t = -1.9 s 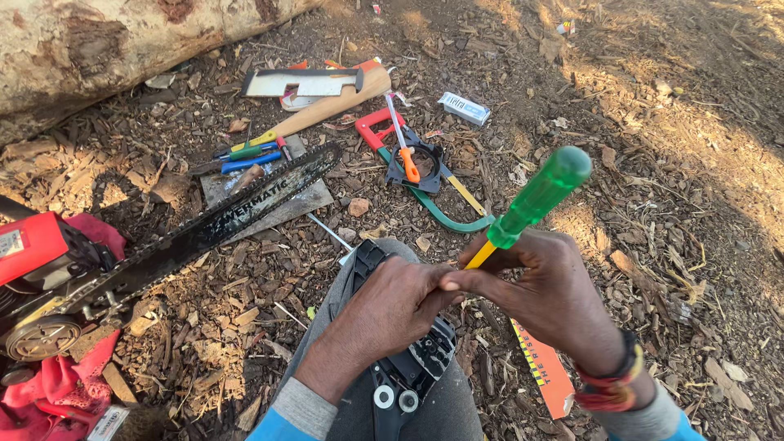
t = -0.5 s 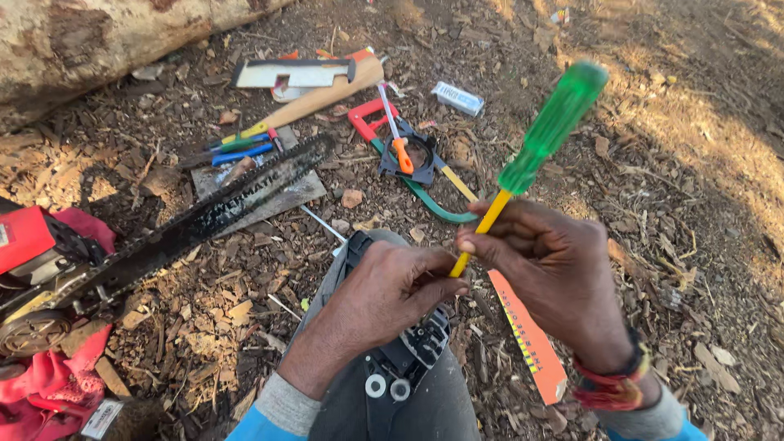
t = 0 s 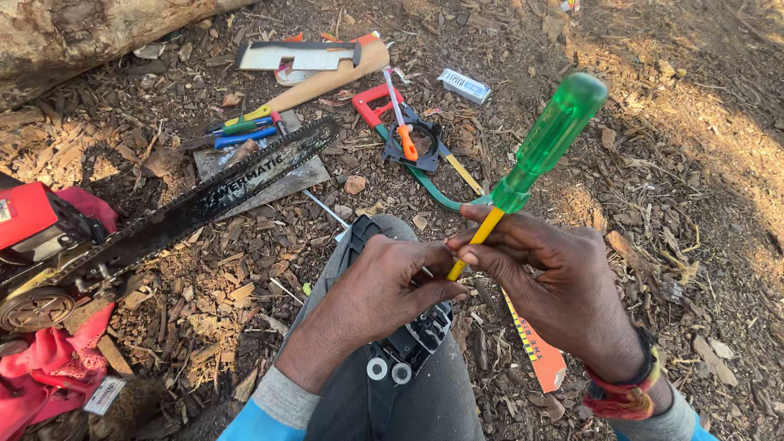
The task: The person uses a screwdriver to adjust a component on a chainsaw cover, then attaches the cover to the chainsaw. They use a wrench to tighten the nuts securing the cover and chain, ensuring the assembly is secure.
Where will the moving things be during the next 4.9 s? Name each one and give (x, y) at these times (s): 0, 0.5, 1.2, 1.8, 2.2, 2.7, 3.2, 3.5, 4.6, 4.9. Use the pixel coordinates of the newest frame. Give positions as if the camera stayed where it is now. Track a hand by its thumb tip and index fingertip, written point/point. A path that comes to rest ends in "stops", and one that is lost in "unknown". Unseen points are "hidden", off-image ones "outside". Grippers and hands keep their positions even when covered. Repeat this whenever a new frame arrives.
green-handled screwdriver with yellow shaft: (500, 208) (495, 231) (489, 242) (479, 249) (493, 242) (491, 241) (487, 235) (500, 251) (537, 270) (528, 297)
left hand: (460, 295)/(453, 275) (456, 302)/(444, 284) (457, 308)/(451, 292) (460, 310)/(461, 293) (450, 301)/(457, 287) (449, 303)/(451, 292) (459, 300)/(448, 293) (460, 305)/(449, 298) (424, 358)/(430, 293) (414, 366)/(428, 299)
right hand: (470, 254)/(466, 210) (454, 272)/(476, 230) (456, 283)/(469, 260) (458, 293)/(452, 263) (459, 287)/(453, 258) (451, 291)/(475, 271) (449, 273)/(470, 259) (551, 259)/(550, 183) (569, 261)/(564, 240) (611, 330)/(573, 277)

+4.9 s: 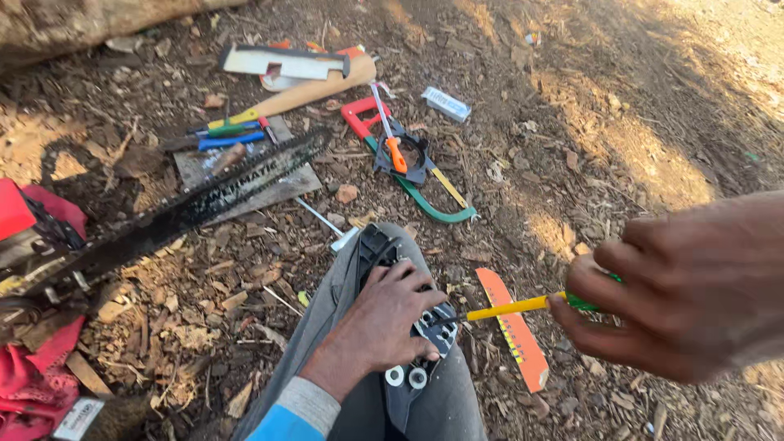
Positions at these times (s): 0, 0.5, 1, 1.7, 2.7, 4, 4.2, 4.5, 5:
green-handled screwdriver with yellow shaft: (545, 301) (548, 278) (553, 289) (583, 292) (571, 292) (538, 295) (577, 308) (522, 290) (540, 285)
black chainsaw side cover with hand guard: (414, 331) (411, 331) (411, 329) (416, 328) (412, 327) (415, 323) (415, 321) (415, 314) (384, 308)
left hand: (432, 366)/(441, 304) (434, 361)/(442, 297) (432, 353)/(439, 296) (437, 353)/(438, 298) (432, 352)/(433, 298) (431, 349)/(435, 292) (429, 347)/(430, 290) (427, 345)/(419, 244) (361, 286)/(341, 258)
right hand: (619, 329)/(583, 284) (616, 290)/(559, 275) (648, 304)/(591, 290) (610, 295)/(570, 278) (610, 298)/(581, 282) (611, 318)/(568, 288) (609, 305)/(585, 293) (609, 312)/(558, 280) (625, 312)/(538, 281)

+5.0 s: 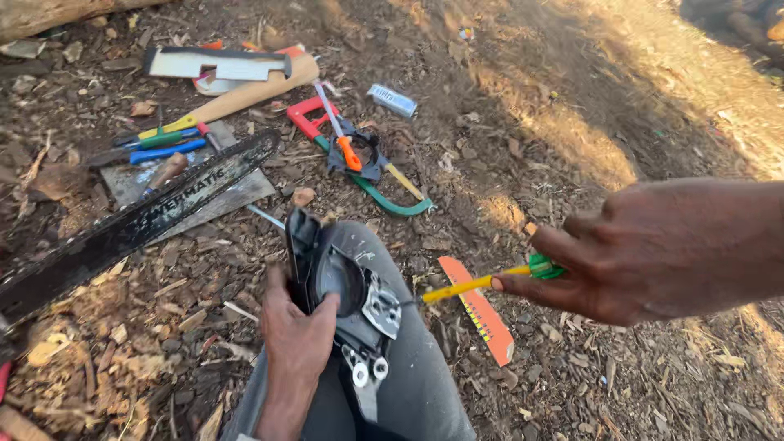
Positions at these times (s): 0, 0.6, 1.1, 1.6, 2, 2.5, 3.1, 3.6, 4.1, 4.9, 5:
green-handled screwdriver with yellow shaft: (502, 277) (484, 290) (487, 307) (477, 278) (456, 279) (452, 282) (451, 286) (475, 288) (447, 272) (428, 259) (427, 265)
black chainsaw side cover with hand guard: (355, 314) (327, 315) (330, 318) (309, 321) (309, 311) (313, 314) (310, 325) (311, 329) (307, 330) stops
left hand: (331, 294)/(308, 268) (317, 309)/(283, 264) (319, 316)/(282, 269) (308, 315)/(269, 253) (306, 301)/(269, 247) (301, 311)/(280, 247) (284, 310)/(304, 264) (293, 317)/(309, 267) (292, 316)/(301, 268) (284, 307)/(296, 273) (286, 318)/(297, 275)
right hand: (577, 294)/(500, 273) (561, 305)/(503, 295) (518, 311)/(504, 313) (519, 294)/(492, 278) (494, 285)/(466, 275) (506, 296)/(467, 282) (512, 294)/(473, 283) (493, 283)/(469, 270) (495, 278)/(470, 266) (481, 271)/(449, 256) (486, 269)/(449, 254)

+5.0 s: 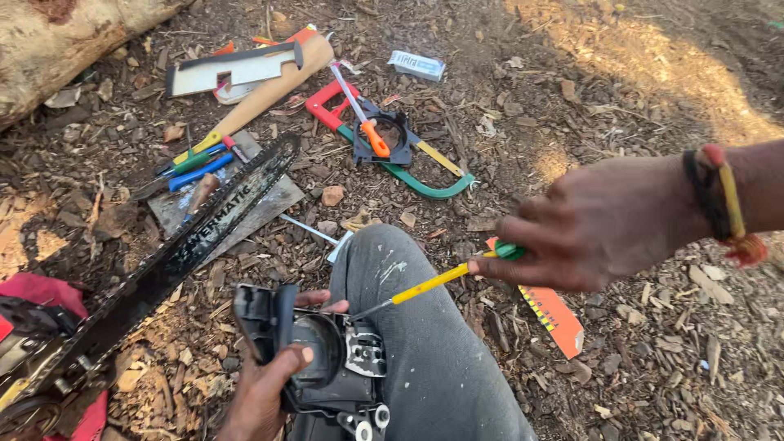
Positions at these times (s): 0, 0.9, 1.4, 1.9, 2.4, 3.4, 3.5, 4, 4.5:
green-handled screwdriver with yellow shaft: (456, 272) (451, 278) (440, 172) (391, 221) stops
black chainsaw side cover with hand guard: (331, 359) (330, 365) (276, 395) outside (113, 430) (98, 401) (95, 397) (98, 380) (88, 383)
left hand: (306, 353)/(316, 297) (306, 360)/(319, 299) (218, 377)/(245, 347) outside outside outside outside outside outside
right hand: (530, 269)/(481, 256) (513, 261)/(473, 270) (474, 172)/(462, 155) (284, 261)/(270, 250) (92, 420)/(142, 383) (121, 361)/(122, 364) (123, 358)/(122, 361) (167, 333)/(162, 335) (148, 363)/(158, 382)

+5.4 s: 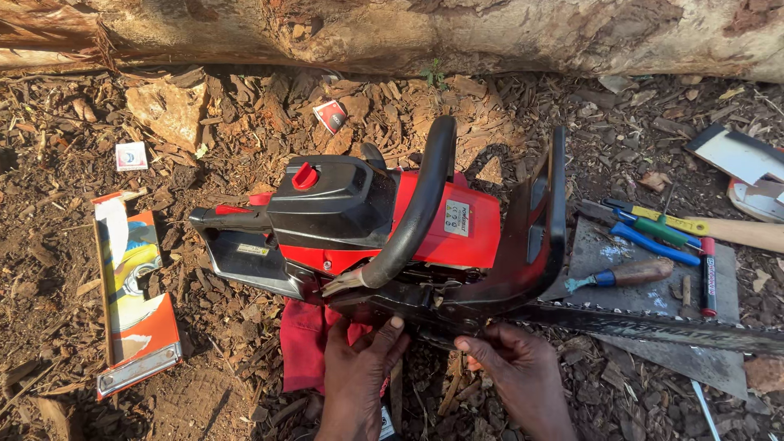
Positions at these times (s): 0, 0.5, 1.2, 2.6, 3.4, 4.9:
black chainsaw side cover with hand guard: (447, 309) (438, 287) (457, 289) (440, 273) (446, 287) (446, 287)
silver T-shaped socket wrench: (707, 413) (707, 413) (707, 413) (707, 413) (717, 392) outside
red and black chainsaw: (368, 233) (368, 233) (386, 227) (357, 218) (382, 223) (382, 223)
left hand: (394, 317)/(362, 309) (447, 335)/(425, 343) (453, 346)/(478, 247) (471, 311)/(459, 230) (455, 409)/(449, 325) (494, 408)/(501, 424)
right hand: (468, 341)/(473, 345) (481, 315)/(474, 317) (482, 344)/(498, 330) (643, 300)/(648, 275) (733, 407)/(746, 385) outside

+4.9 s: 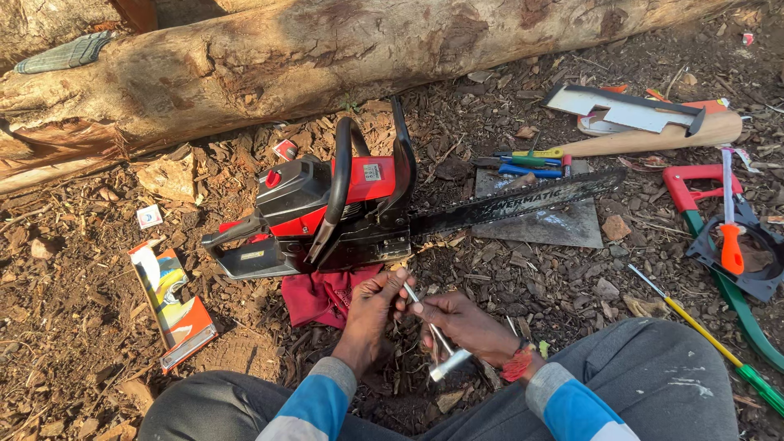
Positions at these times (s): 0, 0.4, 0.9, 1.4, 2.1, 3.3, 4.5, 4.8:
silver T-shaped socket wrench: (432, 328) (398, 296) (396, 292) (392, 290) (389, 288) (390, 285) (381, 296) (386, 302)
left hand: (400, 273)/(409, 284) (381, 263)/(388, 262) (387, 265)/(392, 261) (384, 259)/(389, 264) (394, 271)/(394, 283) (332, 298)/(298, 279) (368, 315)/(372, 318) (365, 319)/(386, 334)
right hand: (419, 311)/(406, 322) (409, 314)/(406, 309) (409, 312)/(401, 314) (407, 312)/(395, 311) (415, 289)/(392, 300) (404, 298)/(395, 302) (380, 288)/(379, 299) (382, 290)/(377, 294)

